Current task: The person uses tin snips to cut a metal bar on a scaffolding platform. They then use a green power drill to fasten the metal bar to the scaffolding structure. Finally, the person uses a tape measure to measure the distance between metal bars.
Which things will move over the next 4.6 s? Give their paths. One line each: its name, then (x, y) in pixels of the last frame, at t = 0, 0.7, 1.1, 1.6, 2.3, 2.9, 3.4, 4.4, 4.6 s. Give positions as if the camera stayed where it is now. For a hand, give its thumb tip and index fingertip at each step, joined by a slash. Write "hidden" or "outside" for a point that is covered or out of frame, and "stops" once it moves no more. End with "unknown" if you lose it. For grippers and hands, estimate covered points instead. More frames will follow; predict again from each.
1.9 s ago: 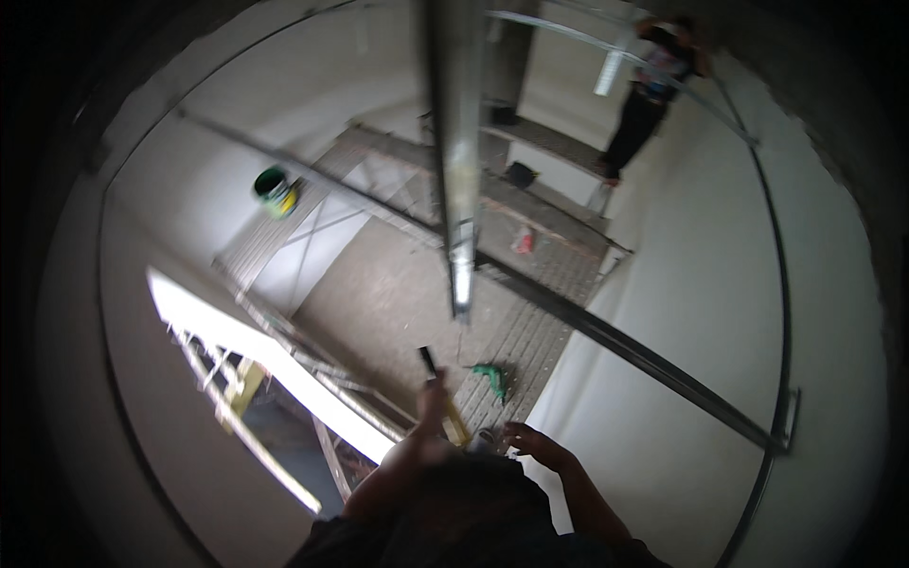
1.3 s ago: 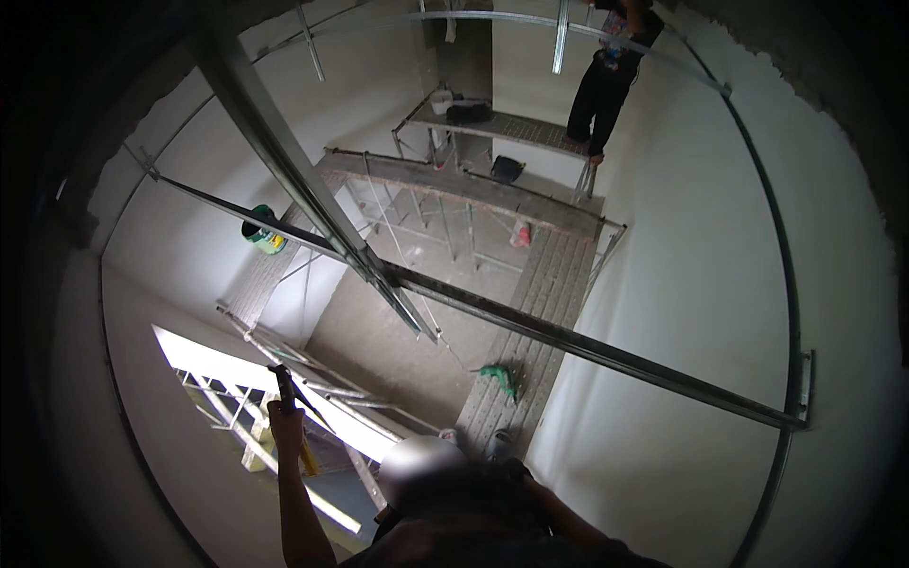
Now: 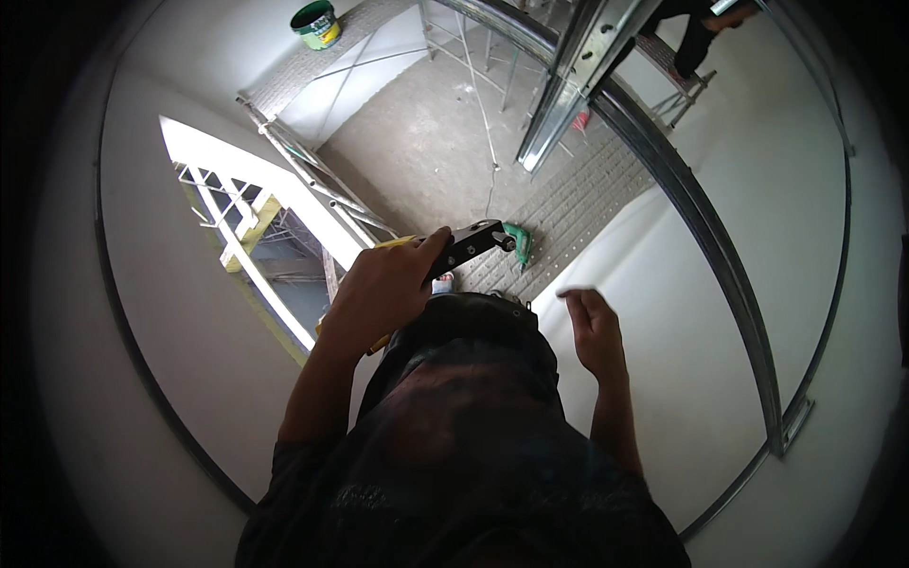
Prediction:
black hand riveter with yellow grips: (433, 260) (445, 250) (442, 245) (445, 242) (562, 284) (553, 195) (547, 175) (530, 156) (546, 161)
small silver rivet: (564, 295) (552, 267) (526, 253) (510, 242) (590, 192) (596, 105) hidden hidden hidden
left hand: (424, 280)/(444, 229) (427, 279)/(449, 229) (420, 271)/(444, 226) (425, 270)/(444, 223) (533, 292)/(564, 222) (567, 224)/(561, 158) (571, 181)/(558, 141) (570, 132)/(555, 116) (580, 138)/(559, 114)
right hand: (571, 303)/(568, 299) (540, 265)/(546, 262) (536, 258)/(544, 259) (520, 258)/(528, 253) (507, 302)/(521, 239) (515, 219)/(570, 197) (498, 227)/(564, 176) (478, 280)/(569, 193) (510, 259)/(581, 180)

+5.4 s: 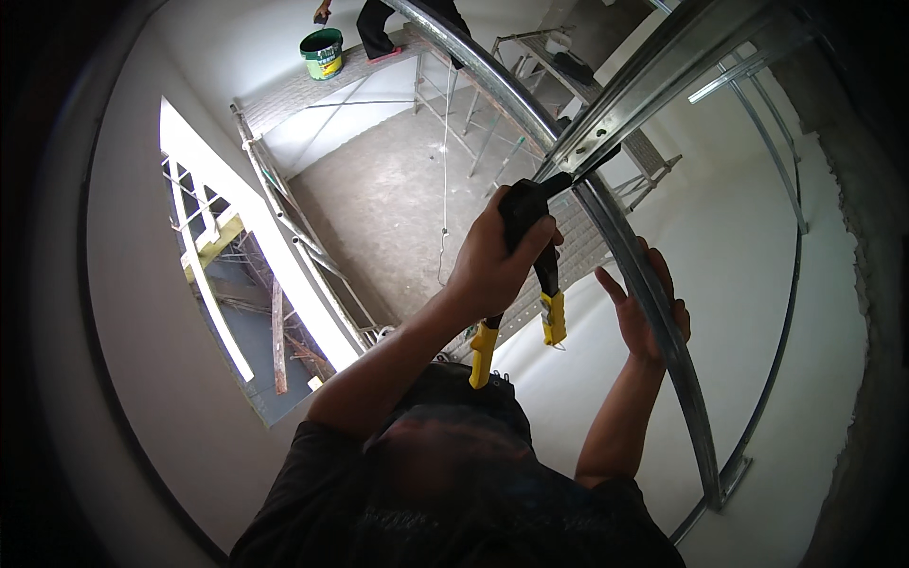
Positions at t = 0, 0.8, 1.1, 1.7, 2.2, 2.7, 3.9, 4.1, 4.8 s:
black hand riveter with yellow grips: (523, 248) (510, 249) (536, 244) (538, 267) (533, 269) (530, 275) (539, 268) (500, 296) (510, 358)
left hand: (548, 223)/(540, 210) (540, 242)/(543, 241) (562, 260)/(556, 268) (480, 204)/(570, 262) (473, 197)/(549, 268) (492, 202)/(562, 236) (570, 274)/(553, 279) (527, 299)/(516, 287) (378, 401)/(361, 400)
right hand: (691, 305)/(656, 247) (499, 335)/(560, 299) (512, 319)/(550, 301) (485, 357)/(559, 329) (514, 328)/(558, 308) (450, 366)/(532, 323) (524, 328)/(556, 324) (506, 341)/(528, 332) (504, 343)/(511, 346)

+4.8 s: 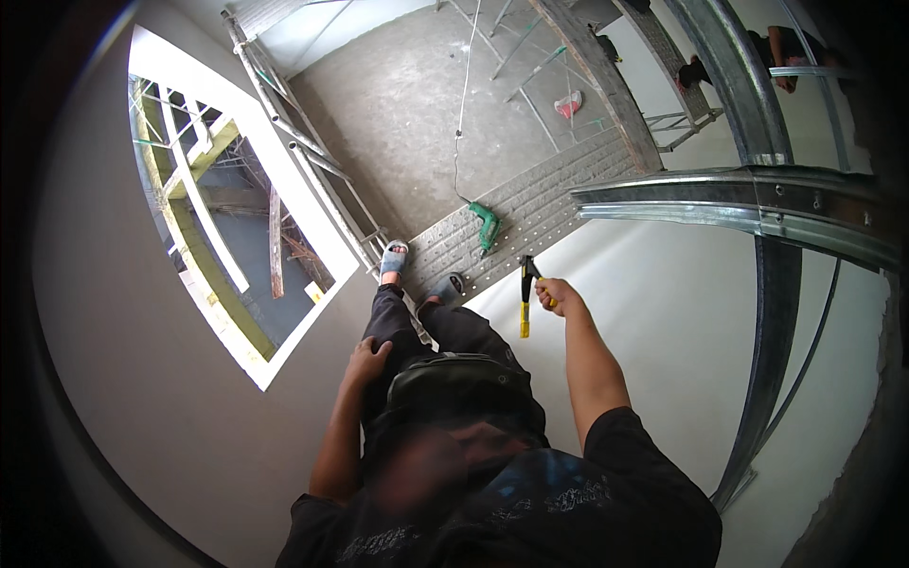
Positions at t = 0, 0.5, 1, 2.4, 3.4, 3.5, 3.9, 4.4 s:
black hand riveter with yellow grips: (530, 288) (537, 211) stops
yellow-handled tin snips: hidden hidden (265, 323) (546, 303) (609, 299) (613, 288) (618, 303) (643, 227)
left hand: (388, 344)/(368, 338) (372, 358)/(344, 368) (274, 363)/(249, 356) (406, 392)/(421, 378) (427, 317)/(519, 229) (427, 316)/(522, 223) (452, 333)/(533, 229) (486, 302)/(554, 198)
right hand: (534, 282)/(541, 286) (519, 276)/(518, 276) (511, 325)/(510, 319) (451, 410)/(453, 328) (452, 396)/(470, 324) (462, 397)/(474, 315) (482, 372)/(463, 335) (542, 311)/(491, 270)

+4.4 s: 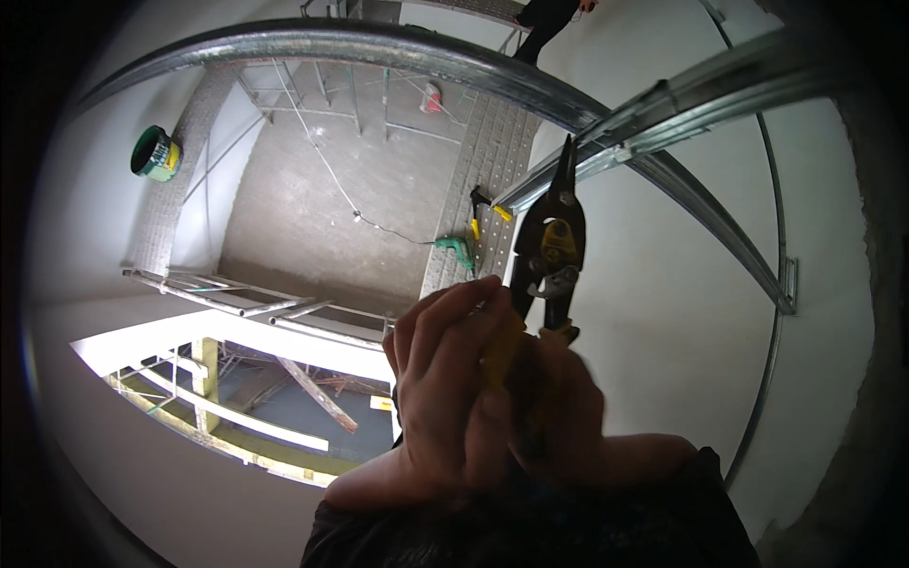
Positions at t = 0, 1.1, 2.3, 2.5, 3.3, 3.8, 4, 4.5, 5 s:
yellow-handled tin snips: (548, 263) (513, 271) (494, 293) (521, 263) (492, 213) (490, 222) (491, 220) (466, 230) (457, 214)
galvanized metal hanger channel: (625, 131) (423, 97) (469, 77) (499, 86) (511, 129) (543, 123) (538, 124) (519, 134) (511, 154)
left hand: (504, 389)/(493, 298) (448, 117)/(432, 106) (554, 74)/(532, 67) (599, 53)/(557, 47) (560, 70)/(510, 49) (563, 77)/(526, 57) (563, 77)/(530, 61) (559, 86)/(520, 64) (587, 88)/(532, 62)
right hand: (535, 347)/(494, 343) (512, 372)/(473, 372) (506, 378)/(488, 361) (523, 311)/(520, 294) (516, 237)/(506, 205) (512, 233)/(504, 201) (510, 236)/(502, 202) (484, 240)/(481, 213) (463, 228)/(454, 192)

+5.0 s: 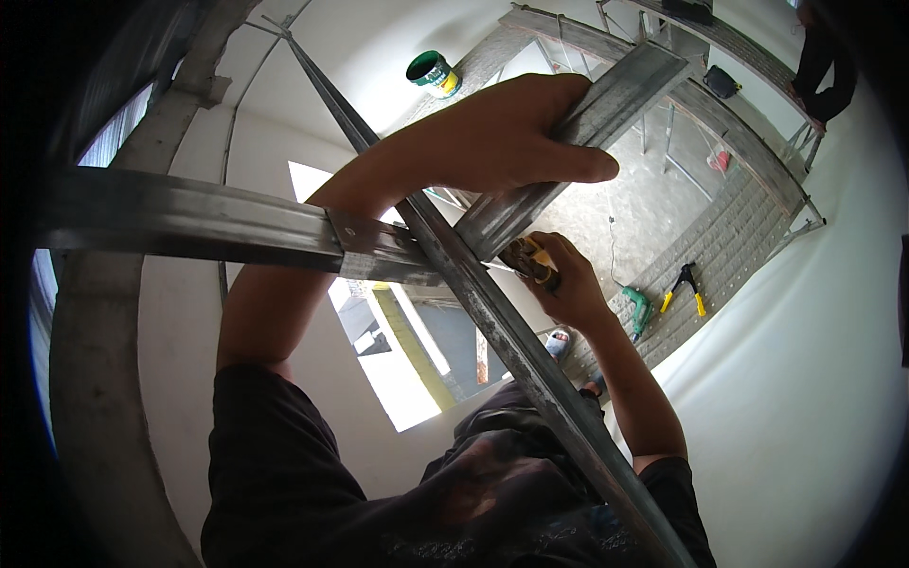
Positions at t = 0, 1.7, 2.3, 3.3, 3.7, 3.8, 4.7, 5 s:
yellow-handled tin snips: (527, 260) (531, 263) (582, 291) (519, 336) (517, 305) (483, 269) (475, 269) (484, 297)
galvanized metal hanger channel: (493, 224) (508, 241) (531, 176) (521, 134) (541, 122) (537, 124) (473, 80) (489, 79)
left hand: (616, 171)/(586, 125) (622, 167)/(591, 127) (566, 24)/(586, 89) (226, 94)/(337, 10) (272, 57)/(453, 36) (267, 60)/(455, 39) (448, 42)/(312, 1) (412, 29)/outside
right hand: (527, 274)/(535, 239) (512, 260)/(520, 234) (571, 324)/(584, 299) (536, 323)/(507, 315) (526, 287)/(494, 285) (496, 272)/(466, 276) (484, 273)/(454, 281) (487, 301)/(452, 309)

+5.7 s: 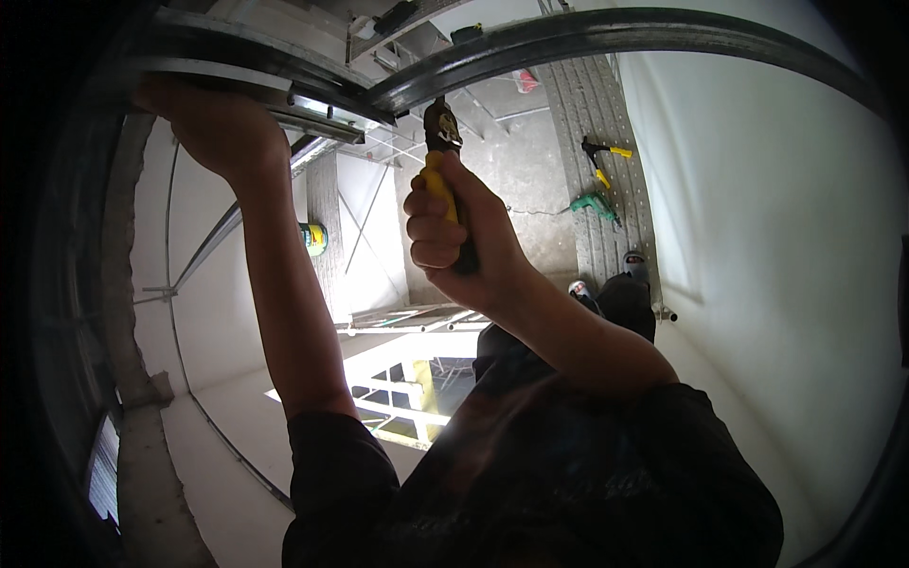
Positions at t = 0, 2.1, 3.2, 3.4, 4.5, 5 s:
yellow-handled tin snips: (446, 166) (550, 164) stops
galvanized metal hanger channel: (298, 105) (298, 64) stops
right hand: (447, 155)/(424, 193) (606, 207)/(612, 208) (669, 202)/(672, 199) (676, 195)/(681, 193) (655, 200)/(666, 196) (588, 279)/(553, 253)

